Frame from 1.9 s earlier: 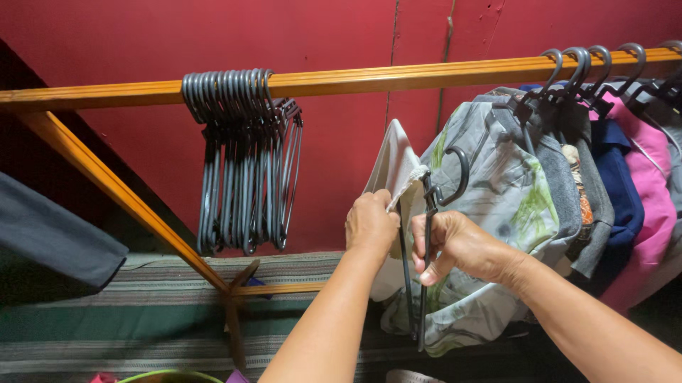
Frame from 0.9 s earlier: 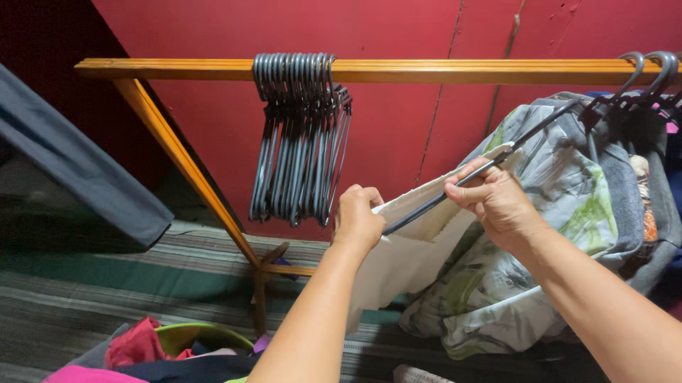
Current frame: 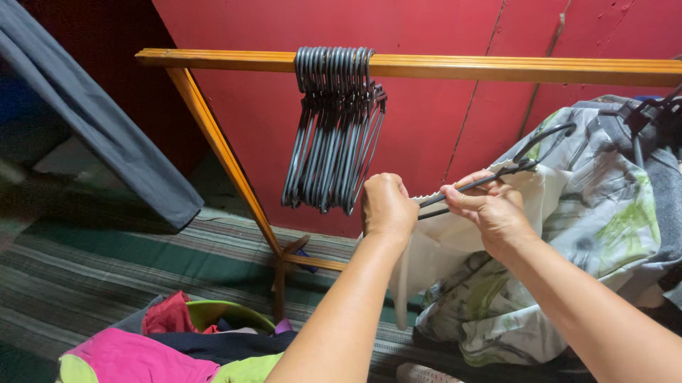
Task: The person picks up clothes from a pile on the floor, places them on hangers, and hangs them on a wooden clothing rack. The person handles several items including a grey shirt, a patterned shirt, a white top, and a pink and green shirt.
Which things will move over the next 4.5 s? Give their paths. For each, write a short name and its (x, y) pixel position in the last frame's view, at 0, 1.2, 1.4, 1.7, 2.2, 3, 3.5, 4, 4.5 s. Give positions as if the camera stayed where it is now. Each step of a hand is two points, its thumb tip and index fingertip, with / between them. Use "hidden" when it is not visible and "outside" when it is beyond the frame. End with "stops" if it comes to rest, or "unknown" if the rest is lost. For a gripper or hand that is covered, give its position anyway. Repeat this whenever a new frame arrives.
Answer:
white sleeveless top: (448, 243) (426, 246) (422, 240) (412, 249) (416, 248) (447, 252) (440, 250) (424, 248) (420, 245)
black plastic hanger: (496, 181) (446, 183) (421, 171) (407, 174) (428, 173) (505, 166) (491, 162) (465, 161) (463, 164)
left hand: (401, 200)/(404, 202) (386, 203)/(392, 190) (362, 195)/(368, 166) (340, 194)/(348, 171) (366, 192)/(370, 170) (420, 227)/(418, 215) (404, 243)/(408, 234) (397, 252)/(387, 252) (396, 244)/(378, 229)
right hand: (450, 190)/(461, 186) (503, 228)/(529, 211) (523, 207)/(538, 198) (542, 200)/(538, 187) (499, 179)/(494, 168) (474, 165)/(473, 166) (462, 166)/(463, 164) (439, 177)/(440, 172) (434, 170)/(435, 167)

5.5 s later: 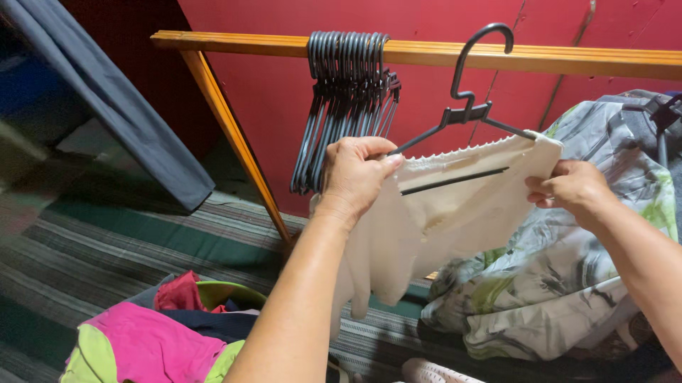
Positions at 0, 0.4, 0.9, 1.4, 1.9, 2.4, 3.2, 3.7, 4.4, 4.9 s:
white sleeveless top: (432, 218) (437, 213) (431, 219) (456, 228) (471, 232) (473, 220) (492, 241) (510, 244) (511, 239) (520, 242)
black plastic hanger: (461, 138) (441, 130) (455, 144) (484, 145) (500, 138) (501, 137) (561, 114) (570, 121) (568, 126) (590, 130)
left hand: (399, 159)/(395, 153) (381, 153)/(380, 137) (396, 157)/(394, 145) (429, 164)/(424, 150) (454, 176)/(451, 168) (455, 207)/(442, 202) (475, 208)/(466, 206) (515, 108)/(531, 41) (505, 122)/(532, 49) (502, 121)/(530, 48)
right hand: (530, 184)/(535, 174) (543, 160)/(549, 141) (529, 145)/(524, 146) (507, 142)/(514, 135) (461, 151)/(465, 149) (472, 158)/(473, 154) (551, 119)/(544, 122) (571, 123)/(556, 134) (550, 189)/(572, 187) (578, 190)/(594, 190)

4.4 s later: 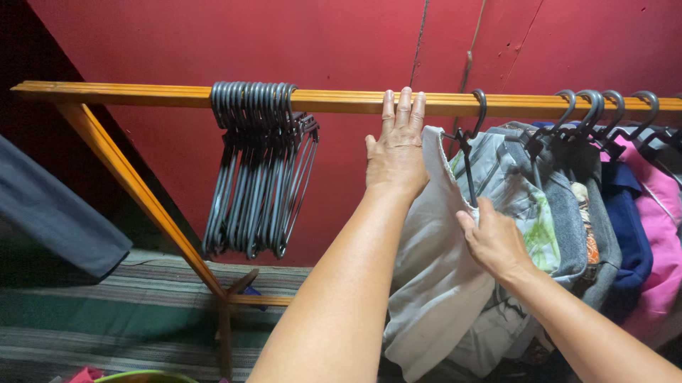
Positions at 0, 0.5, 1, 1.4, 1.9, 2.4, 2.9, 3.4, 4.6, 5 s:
white sleeveless top: (437, 261) (444, 263) (457, 262) (458, 261) (447, 255) stops
black plastic hanger: (465, 154) (481, 157) (507, 162) (507, 158) (504, 152) stops
left hand: (410, 157)/(419, 93) (408, 157)/(418, 93) (406, 162)/(418, 91) (406, 163)/(417, 90) (403, 166)/(412, 90) (398, 251)/(404, 238) (303, 336)/(314, 335) outside outside outside
right hand: (459, 212)/(477, 207) (480, 211)/(493, 209) (506, 212)/(522, 205) (507, 219)/(522, 219) (511, 224)/(535, 185) (482, 249)/(453, 226) (350, 318)/(344, 319) outside outside outside

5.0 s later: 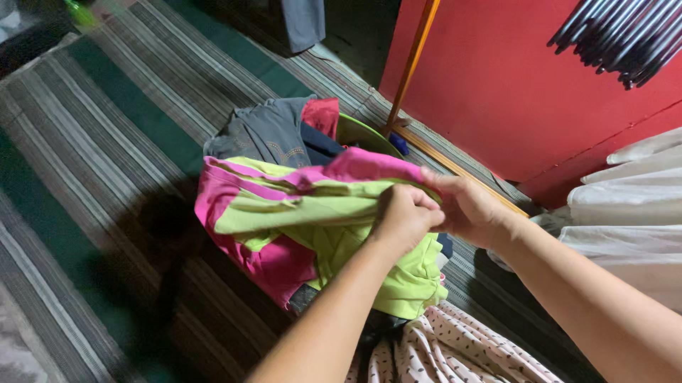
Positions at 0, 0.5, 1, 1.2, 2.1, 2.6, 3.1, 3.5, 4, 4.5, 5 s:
pink and green shirt: (320, 218) (374, 206) (544, 168) (615, 152) outside (658, 210) (591, 168) (578, 150) (556, 189) (616, 179) (616, 157)
left hand: (437, 213)/(434, 213) (343, 180)/(344, 161) (481, 100)/(477, 107) (593, 34)/(586, 41) outside outside/(669, 132) (641, 89)/(599, 104) (619, 98)/(583, 105) (614, 126)/(597, 125) (640, 100)/(637, 105) (644, 79)/(633, 79)
right hand: (432, 176)/(411, 191) (468, 150)/(456, 151) outside outside outside outside (640, 47)/(636, 51) (636, 47)/(636, 47) outside outside outside

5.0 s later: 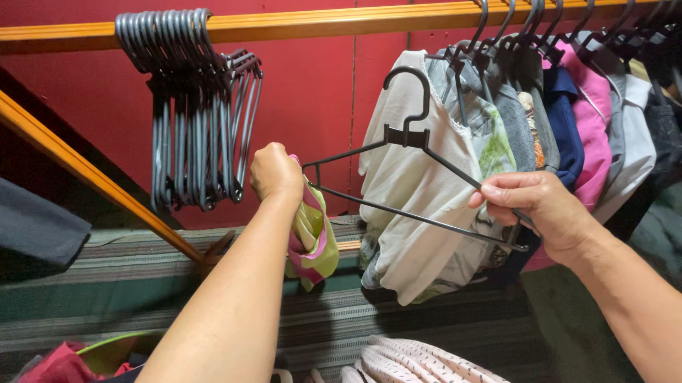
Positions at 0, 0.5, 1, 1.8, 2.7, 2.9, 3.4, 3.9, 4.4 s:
pink and green shirt: (311, 232) (323, 242) (353, 235) (360, 204) (351, 238) (352, 233) (348, 249) (344, 255) (319, 247)
black plastic hanger: (407, 170) (386, 176) (375, 182) (387, 185) (378, 162) (373, 160) (368, 172) (343, 173) (321, 161)
left hand: (291, 159)/(287, 161) (318, 158)/(313, 157) (349, 150)/(348, 150) (346, 229)/(351, 215) (294, 232)/(301, 230) (300, 218)/(305, 220) (322, 205)/(316, 206) (311, 213)/(307, 210) (253, 199)/(253, 184)
right hand: (486, 191)/(475, 204) (456, 198)/(448, 213) (422, 218)/(396, 209) (375, 254)/(381, 231) (344, 189)/(351, 184) (338, 189)/(340, 187) (330, 197)/(330, 203) (348, 197)/(346, 195) (405, 172)/(413, 156)

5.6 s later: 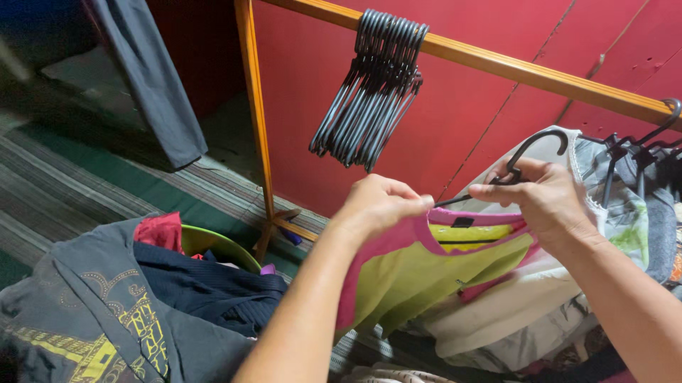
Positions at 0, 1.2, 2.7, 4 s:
pink and green shirt: (432, 266) (424, 246) (509, 234) (527, 213)
black plastic hanger: (499, 197) (500, 181) (580, 137) (602, 138)
left hand: (423, 201)/(416, 206) (402, 180)/(402, 175) (570, 179)/(566, 169) (492, 255)/(496, 252)
right hand: (476, 191)/(491, 186) (484, 167)/(505, 163) (546, 210)/(547, 200) (479, 272)/(485, 276)

